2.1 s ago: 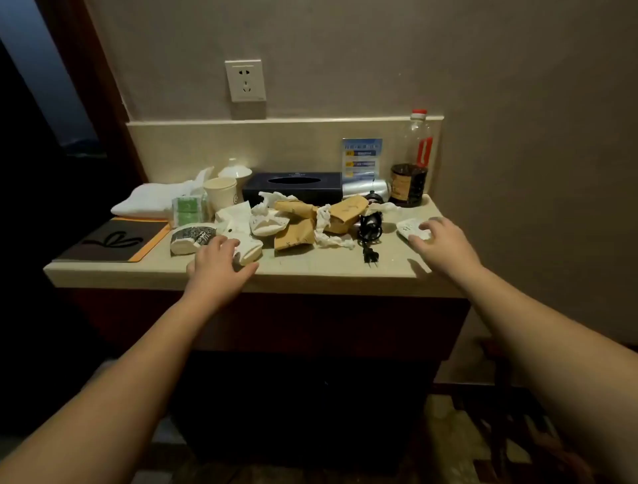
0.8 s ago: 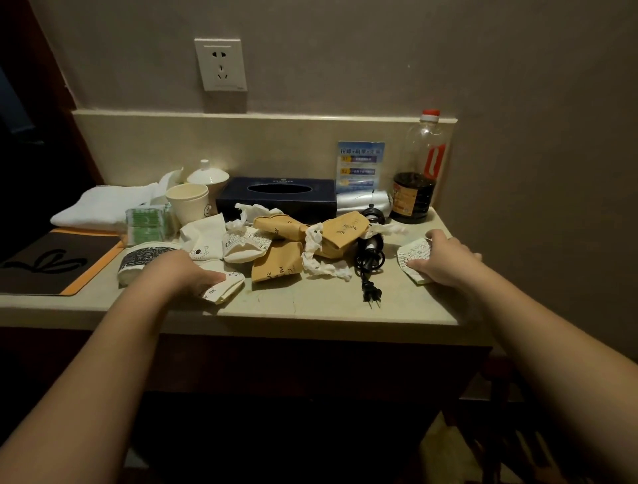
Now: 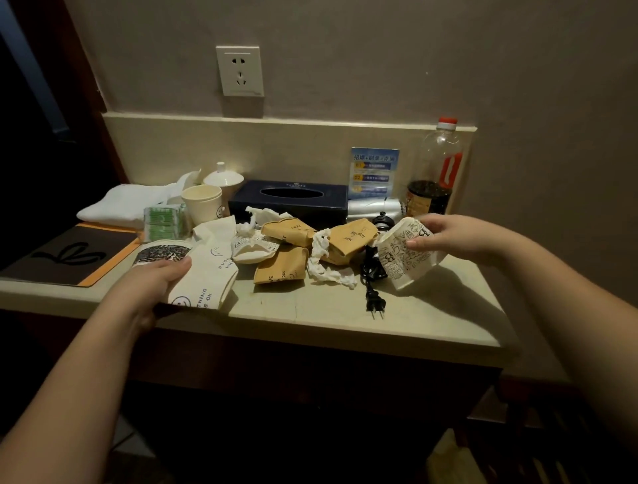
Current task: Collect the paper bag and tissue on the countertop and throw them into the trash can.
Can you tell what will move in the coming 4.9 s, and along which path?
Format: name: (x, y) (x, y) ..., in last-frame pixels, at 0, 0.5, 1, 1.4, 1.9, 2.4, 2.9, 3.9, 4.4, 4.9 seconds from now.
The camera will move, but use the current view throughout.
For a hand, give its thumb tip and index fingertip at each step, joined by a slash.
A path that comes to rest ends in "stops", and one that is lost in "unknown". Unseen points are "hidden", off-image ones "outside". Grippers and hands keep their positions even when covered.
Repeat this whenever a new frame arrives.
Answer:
flattened white paper cup with blue logo: (204, 278) (229, 285) (253, 284) (266, 275) (280, 275) (285, 272) (318, 263) outside outside outside
flattened white doodle-print paper cup: (407, 252) (404, 252) (420, 242) (381, 207) (356, 222) (354, 208) (426, 251) outside outside outside
flattened brown paper cup: (353, 236) (353, 236) (353, 236) (353, 236) (328, 234) (330, 225) (391, 243) outside outside outside
left hand: (194, 259)/(194, 270) (215, 265)/(222, 274) (238, 270)/(240, 280) (252, 267)/(248, 270) (263, 268)/(255, 272) (265, 263)/(259, 266) (289, 254)/(288, 256) outside outside outside
right hand: (405, 243)/(400, 231) (402, 243)/(396, 240) (421, 238)/(410, 231) (378, 206)/(370, 207) (347, 217)/(364, 209) (343, 206)/(357, 197) (424, 248)/(429, 235) outside outside outside

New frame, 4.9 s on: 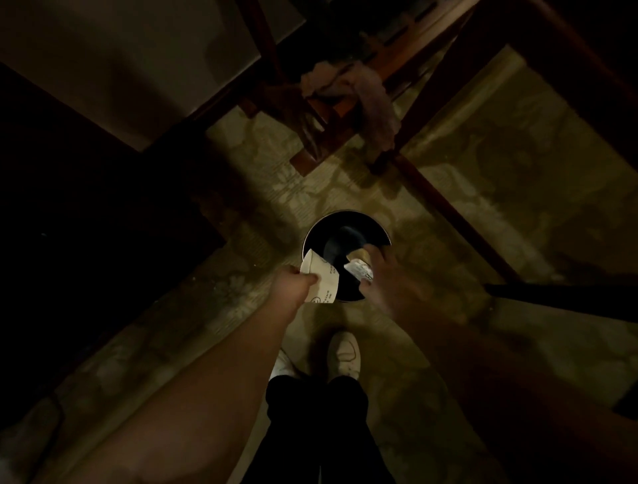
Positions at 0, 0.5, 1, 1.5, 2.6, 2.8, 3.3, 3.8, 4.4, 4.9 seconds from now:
flattened white paper cup with blue logo: (320, 277) (330, 259) stops
flattened brown paper cup: (357, 256) (344, 240) stops
left hand: (319, 276)/(307, 274) (317, 275)/(304, 277) (297, 286)/(287, 274) outside unknown
right hand: (363, 278)/(368, 240) (362, 281)/(368, 244) (370, 292)/(372, 275) (341, 311)/(337, 269) unknown

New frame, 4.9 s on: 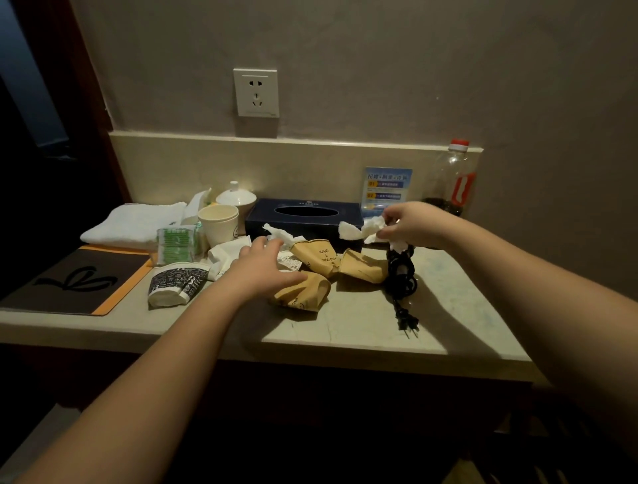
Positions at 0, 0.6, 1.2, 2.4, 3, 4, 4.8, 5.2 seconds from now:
crushed brown paper cup: (363, 266) (350, 268) (359, 258) (410, 295) outside outside outside outside
twisted white tissue: (363, 231) (347, 245) (350, 242) (391, 262) (614, 475) hidden outside outside
crushed white printed paper cup: (288, 261) (289, 263) (285, 252) (315, 280) (483, 438) outside outside outside
crumpled white tissue: (281, 237) (277, 237) (279, 238) hidden hidden hidden hidden outside
left hand: (306, 273)/(284, 235) (284, 277)/(286, 246) (269, 263)/(274, 250) (321, 306)/(316, 280) outside/(529, 462) outside outside outside
right hand: (376, 232)/(376, 224) (355, 271)/(351, 256) (359, 260)/(358, 257) (411, 310)/(401, 297) outside outside outside outside

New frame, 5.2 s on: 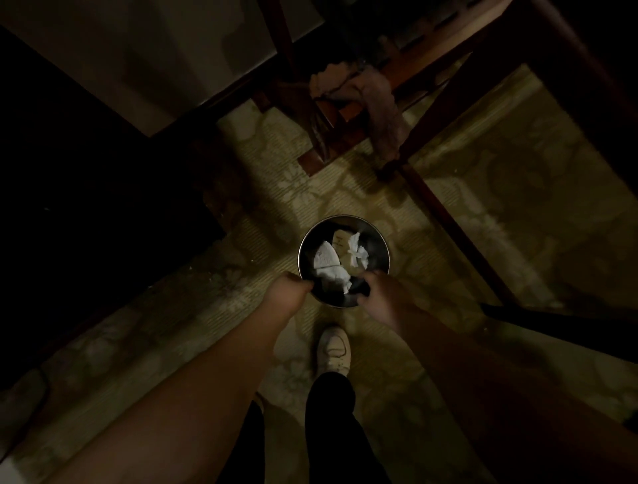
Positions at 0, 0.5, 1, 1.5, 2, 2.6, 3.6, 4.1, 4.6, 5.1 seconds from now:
left hand: (312, 282)/(305, 288) (226, 311)/(218, 302) unknown
right hand: (355, 294)/(357, 273) (347, 326)/(351, 302) unknown

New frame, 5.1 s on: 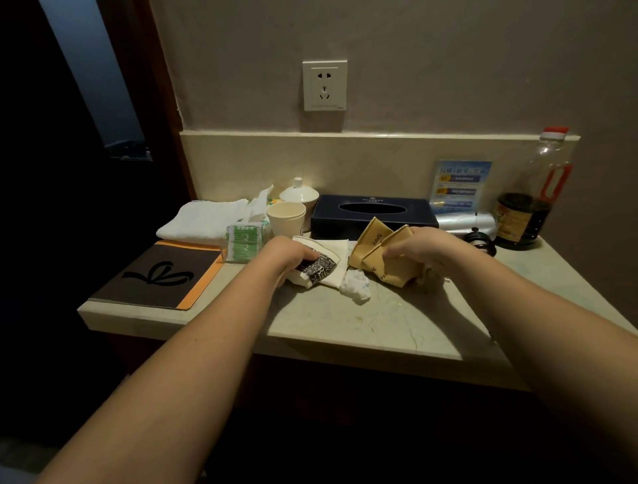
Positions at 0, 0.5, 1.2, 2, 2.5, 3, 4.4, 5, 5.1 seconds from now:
crushed black-patterned paper cup: (315, 264) (324, 255) (330, 240) (358, 278) (346, 244) (334, 243) outside outside outside
flattened plain white paper cup: (334, 259) (340, 255) (356, 233) (382, 288) (373, 246) (372, 227) outside outside outside
crushed brown paper cup: (393, 258) (397, 252) (451, 236) (430, 266) (439, 244) (492, 267) outside outside outside
crushed brown paper cup: (370, 242) (368, 240) (419, 223) (407, 249) (414, 223) (454, 219) outside outside outside
small white tissue wad: (355, 285) (355, 285) (355, 285) (357, 306) hidden hidden hidden hidden hidden
left hand: (320, 260)/(309, 262) (332, 250)/(322, 252) (334, 230)/(333, 225) (367, 273)/(357, 273) (354, 237)/(351, 239) (344, 236)/(342, 220) outside outside outside
right hand: (383, 253)/(397, 241) (375, 241)/(386, 231) (437, 226)/(442, 229) (420, 251)/(437, 249) (432, 229)/(440, 232) (484, 238)/(484, 233) outside outside outside

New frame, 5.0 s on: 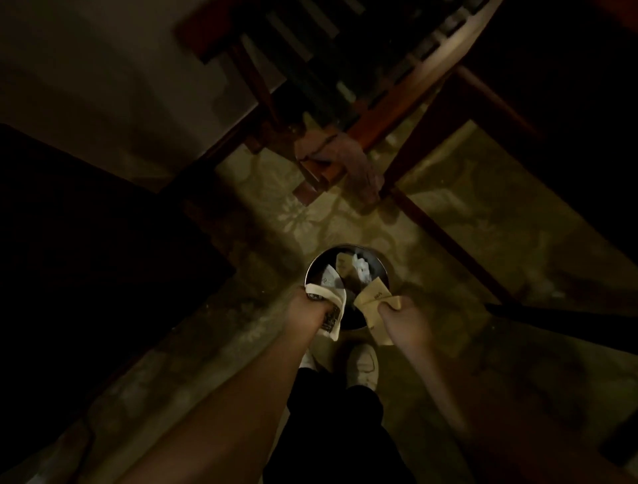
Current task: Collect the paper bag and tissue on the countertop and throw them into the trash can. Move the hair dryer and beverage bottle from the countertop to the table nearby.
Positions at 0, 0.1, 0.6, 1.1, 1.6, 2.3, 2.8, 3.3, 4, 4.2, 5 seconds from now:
crushed black-patterned paper cup: (325, 309) (327, 306) (335, 296) (339, 299) (339, 299) (339, 299) hidden hidden hidden hidden hidden
flattened plain white paper cup: (337, 304) (339, 302) (337, 279) (341, 269) (341, 269) (341, 269) hidden hidden hidden hidden hidden
crushed brown paper cup: (384, 319) (374, 313) (359, 294) (360, 297) (360, 297) (360, 297) hidden hidden hidden hidden hidden
crushed brown paper cup: (371, 297) (365, 291) (355, 274) (354, 295) (354, 295) (354, 295) hidden hidden hidden hidden hidden
left hand: (332, 304)/(319, 297) (336, 299)/(322, 295) (338, 283)/(320, 278) (332, 290)/(326, 286) (289, 344)/(281, 328) unknown
right hand: (381, 305)/(384, 309) (370, 299)/(374, 303) (353, 286)/(366, 277) (366, 293)/(370, 290) (368, 342)/(368, 329) unknown

